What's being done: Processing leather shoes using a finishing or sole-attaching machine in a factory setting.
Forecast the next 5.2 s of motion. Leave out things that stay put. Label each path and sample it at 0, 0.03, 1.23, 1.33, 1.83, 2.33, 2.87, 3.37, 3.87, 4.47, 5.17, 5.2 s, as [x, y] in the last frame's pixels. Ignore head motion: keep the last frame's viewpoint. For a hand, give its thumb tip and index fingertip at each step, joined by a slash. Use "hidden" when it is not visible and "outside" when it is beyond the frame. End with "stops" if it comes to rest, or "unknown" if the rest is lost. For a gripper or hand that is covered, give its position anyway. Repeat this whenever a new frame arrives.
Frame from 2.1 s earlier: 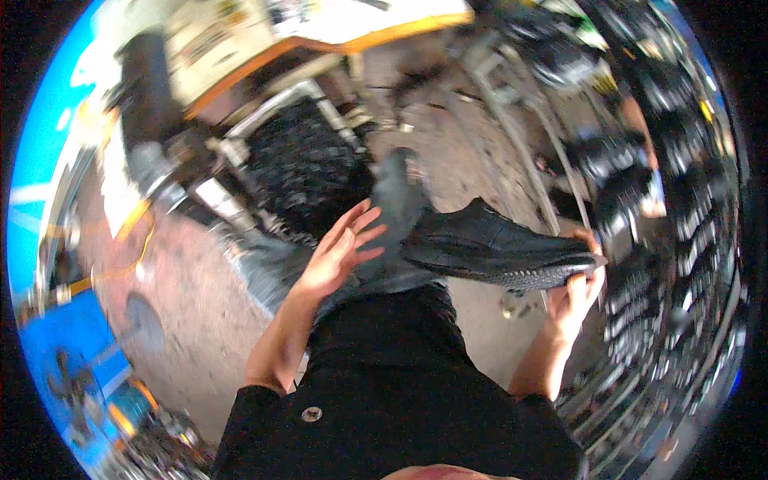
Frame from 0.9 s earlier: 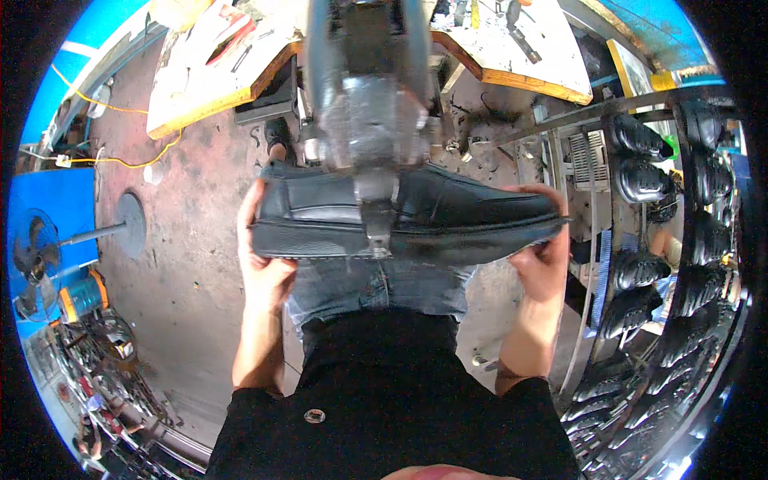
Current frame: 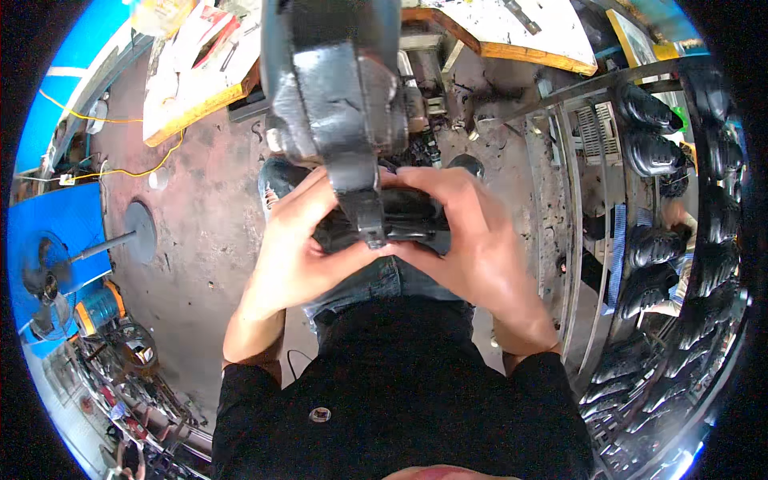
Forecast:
black leather shoe: [390, 216] [390, 217] [478, 191] [477, 193] [356, 218] [399, 223] [398, 213] [414, 212] [431, 206] [495, 249] [637, 329] [637, 329]
left hand: [387, 249]/[385, 181] [385, 250]/[382, 183] [329, 231]/[335, 186] [315, 222]/[335, 190] [251, 247]/[229, 207] [379, 262]/[367, 163] [393, 269]/[353, 180] [399, 269]/[354, 177] [392, 260]/[357, 192] [396, 220]/[398, 192] [400, 252]/[411, 218] [398, 253]/[409, 219]
right hand: [400, 243]/[411, 173] [399, 246]/[407, 173] [548, 244]/[605, 148] [546, 249]/[601, 150] [434, 264]/[458, 165] [411, 253]/[411, 156] [408, 253]/[439, 184] [440, 252]/[453, 193] [493, 246]/[507, 182] [542, 321]/[573, 278] [600, 352]/[627, 352] [598, 358]/[625, 360]

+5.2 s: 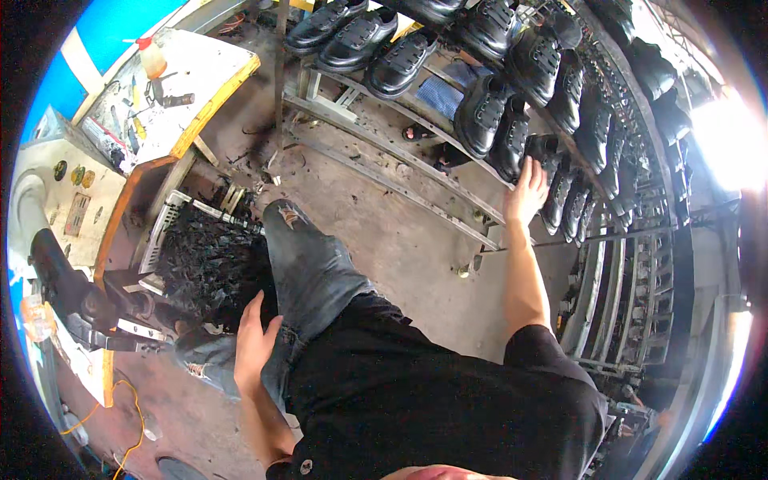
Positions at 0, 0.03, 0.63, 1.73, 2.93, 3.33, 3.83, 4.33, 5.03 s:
black leather shoe: [541, 156] [541, 156] [553, 168] [227, 255] [157, 338] [177, 319] [168, 318] [199, 300] [228, 271]
left hand: [277, 317]/[260, 290] [277, 318]/[259, 292] [281, 310]/[267, 282] [241, 334]/[169, 310] [211, 354]/[146, 336] [217, 326]/[172, 295] [210, 336]/[173, 307] [212, 343]/[186, 315] [220, 328]/[195, 301]
right hand: [516, 190]/[532, 163] [522, 194]/[540, 168] [558, 182]/[574, 181] [314, 191]/[297, 146] [206, 325]/[162, 296] [226, 321]/[186, 288] [214, 328]/[176, 290] [253, 309]/[217, 248] [303, 237]/[261, 184]

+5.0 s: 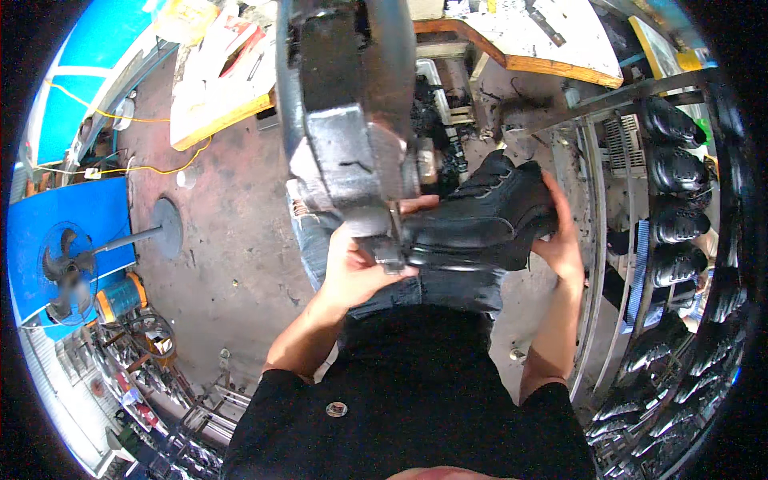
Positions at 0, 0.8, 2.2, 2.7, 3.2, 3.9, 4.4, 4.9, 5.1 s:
black leather shoe: [468, 222] [505, 211] [400, 238] [401, 235] [427, 222] [429, 219] [479, 216] [564, 296] [557, 340]
thin black trim strip: hidden hidden hidden hidden hidden hidden [381, 220] [439, 220] [444, 232]
left hand: [417, 265]/[411, 206] [363, 239]/[368, 193] [392, 274]/[367, 196] [391, 285]/[347, 193] [420, 288]/[394, 222] [393, 272]/[366, 212] [406, 248]/[398, 202] [411, 243]/[432, 228] [500, 312]/[520, 229]
right hand: [517, 247]/[541, 177] [563, 267]/[625, 170] [405, 291]/[416, 186] [426, 275]/[446, 191] [412, 268]/[428, 192] [485, 259]/[473, 176] [528, 280]/[534, 209] [554, 360]/[601, 325] [542, 388]/[585, 354]

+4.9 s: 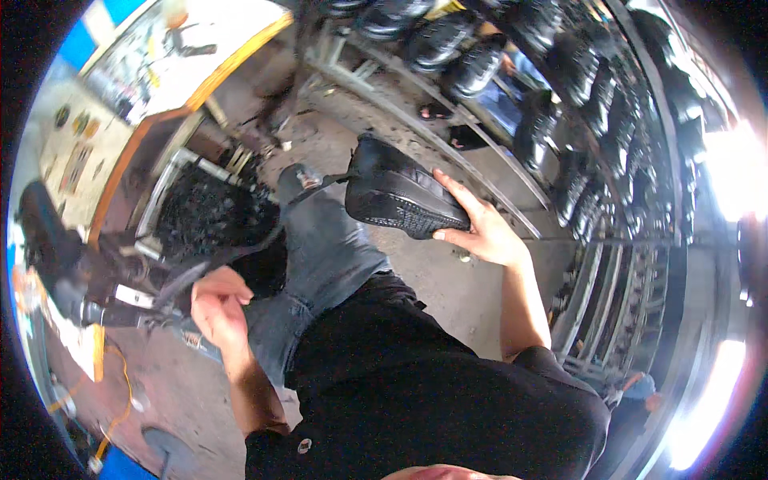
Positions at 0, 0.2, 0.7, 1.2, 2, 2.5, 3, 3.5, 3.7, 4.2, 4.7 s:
black leather shoe: [402, 192] [436, 224] [541, 216] [501, 93] stops
black leather shoe: [570, 186] [570, 186] [570, 186] [570, 186] [358, 210] [287, 202] [247, 221] [170, 311] [187, 303] [210, 292] [219, 263]
thin black trim strip: [222, 258] [239, 260] [275, 264] hidden hidden hidden hidden hidden hidden hidden hidden
left hand: [219, 291]/[226, 267] [328, 265]/[271, 202] [277, 215]/[283, 232] [233, 272]/[227, 266] [277, 278]/[258, 226] [263, 317]/[180, 274] [218, 340]/[170, 310] [176, 387]/[139, 372] [170, 387]/[127, 386] [225, 315]/[183, 280] [215, 324]/[178, 286]
right hand: [443, 240]/[442, 176] [465, 266]/[464, 207] [547, 236]/[560, 212] [543, 189]/[571, 163] [457, 195]/[443, 168] [397, 122]/[370, 96] [333, 138]/[317, 90] [257, 256]/[228, 199] [237, 289]/[205, 239] [232, 304]/[192, 260] [284, 265]/[246, 201]

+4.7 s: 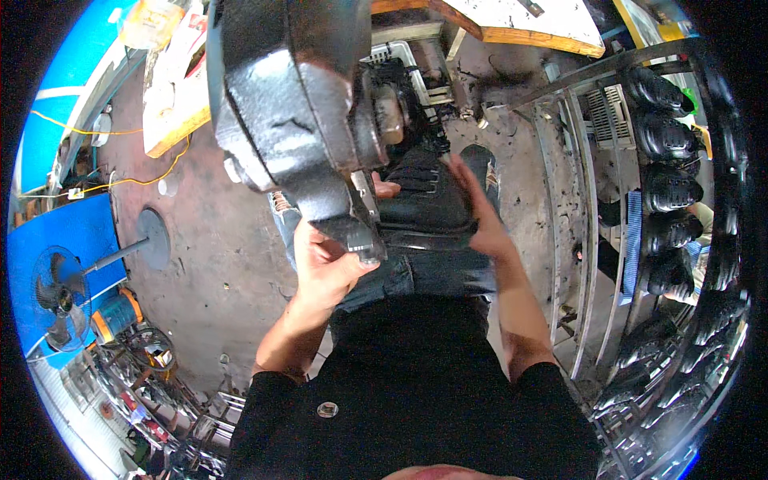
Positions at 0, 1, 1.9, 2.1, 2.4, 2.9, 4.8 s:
black leather shoe: [418, 202] [370, 214] [389, 228] [404, 214] [391, 220] [403, 207] [637, 361]
left hand: [383, 266]/[368, 188] [266, 240]/[252, 199] [385, 262]/[353, 185] [399, 276]/[349, 174] [385, 278]/[328, 212] [393, 273]/[351, 214] unknown
right hand: [442, 241]/[457, 158] [499, 247]/[525, 142] [400, 276]/[408, 145] [406, 257]/[446, 159] [407, 262]/[417, 180] [415, 260]/[431, 180] [635, 370]/[636, 378]

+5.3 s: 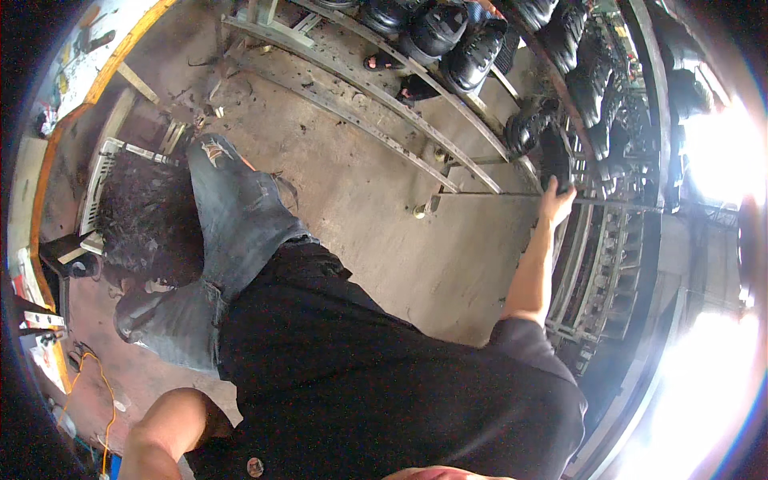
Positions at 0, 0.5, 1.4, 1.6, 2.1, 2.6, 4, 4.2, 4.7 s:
black leather shoe: [554, 156] [266, 161] [111, 226] [101, 262] [81, 308] [83, 299] [104, 192] [85, 195] [99, 201]
right hand: [554, 178]/[571, 186] [390, 180]/[391, 108] [172, 124]/[170, 69] [135, 169]/[128, 113] [112, 269]/[77, 218] [107, 295]/[64, 259] [163, 150]/[114, 45] [125, 140]/[109, 23] [165, 126]/[153, 26]

